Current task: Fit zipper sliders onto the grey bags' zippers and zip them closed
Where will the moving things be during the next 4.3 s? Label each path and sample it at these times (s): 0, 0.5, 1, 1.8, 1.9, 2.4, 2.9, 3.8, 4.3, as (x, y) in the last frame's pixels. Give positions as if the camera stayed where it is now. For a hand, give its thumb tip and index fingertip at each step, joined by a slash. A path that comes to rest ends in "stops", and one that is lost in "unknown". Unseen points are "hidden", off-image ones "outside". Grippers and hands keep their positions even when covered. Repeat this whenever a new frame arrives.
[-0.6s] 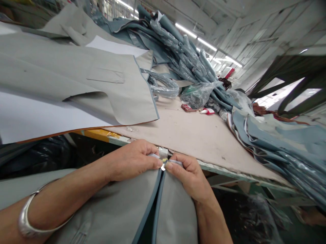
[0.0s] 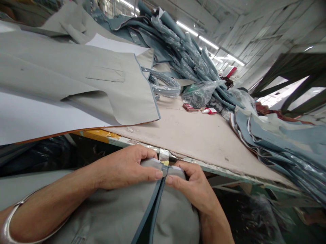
grey bag with blue zipper: (138, 210) (141, 213) (140, 217) (140, 217) (141, 215) (142, 214) (141, 211) (145, 183) (144, 209)
small silver zipper slider: (165, 169) (165, 169) (165, 169) (165, 169) (165, 169) (165, 169) (165, 169) (166, 167) (158, 211)
left hand: (164, 176)/(155, 176) (164, 178)/(158, 173) (160, 184)/(159, 178) (162, 180)/(158, 175) (164, 179)/(158, 175) (167, 175)/(159, 173) (167, 168)/(166, 173) (191, 95)/(183, 100) (197, 132)/(182, 127)
right hand: (165, 181)/(170, 182) (165, 180)/(172, 184) (165, 187)/(171, 188) (165, 184)/(170, 185) (165, 183)/(174, 185) (166, 179)/(174, 182) (167, 171)/(173, 177) (194, 102)/(198, 109) (203, 153)/(202, 148)

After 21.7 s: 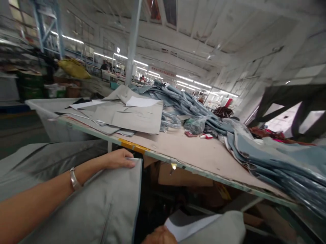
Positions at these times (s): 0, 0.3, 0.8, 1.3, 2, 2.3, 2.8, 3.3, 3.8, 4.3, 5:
grey bag with blue zipper: (115, 207) (132, 217) (156, 200) (161, 187) (162, 187) (162, 188) (164, 188) (165, 188) (166, 185) (166, 183) (165, 179)
left hand: (139, 166)/(130, 168) (148, 165)/(142, 168) (173, 169)/(164, 175) (172, 166)/(163, 169) (173, 170)/(166, 172) (174, 170)/(167, 172) (176, 169)/(166, 172) (176, 168)/(167, 172) (177, 166)/(168, 171) (176, 165)/(168, 169) (177, 151)/(171, 153)
right hand: outside (172, 215)/(173, 224) (187, 182)/(192, 193) (182, 173)/(186, 180) (178, 173)/(182, 178) (177, 172)/(181, 178) (176, 170)/(181, 177) (177, 169)/(180, 176) (176, 166)/(180, 174) (177, 167)/(180, 174) (182, 152)/(182, 156)

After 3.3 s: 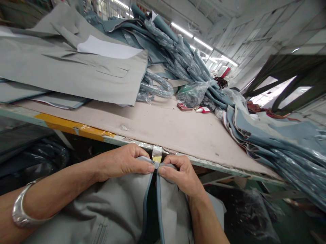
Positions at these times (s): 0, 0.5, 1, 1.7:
grey bag with blue zipper: (132, 210) (136, 206) (136, 201) (134, 192)
left hand: (157, 170)/(141, 173) (160, 167)/(143, 172) (158, 165)/(143, 169) (161, 137)/(151, 141)
right hand: (159, 169)/(165, 176) (158, 166)/(164, 174) (160, 165)/(164, 173) (171, 137)/(170, 144)

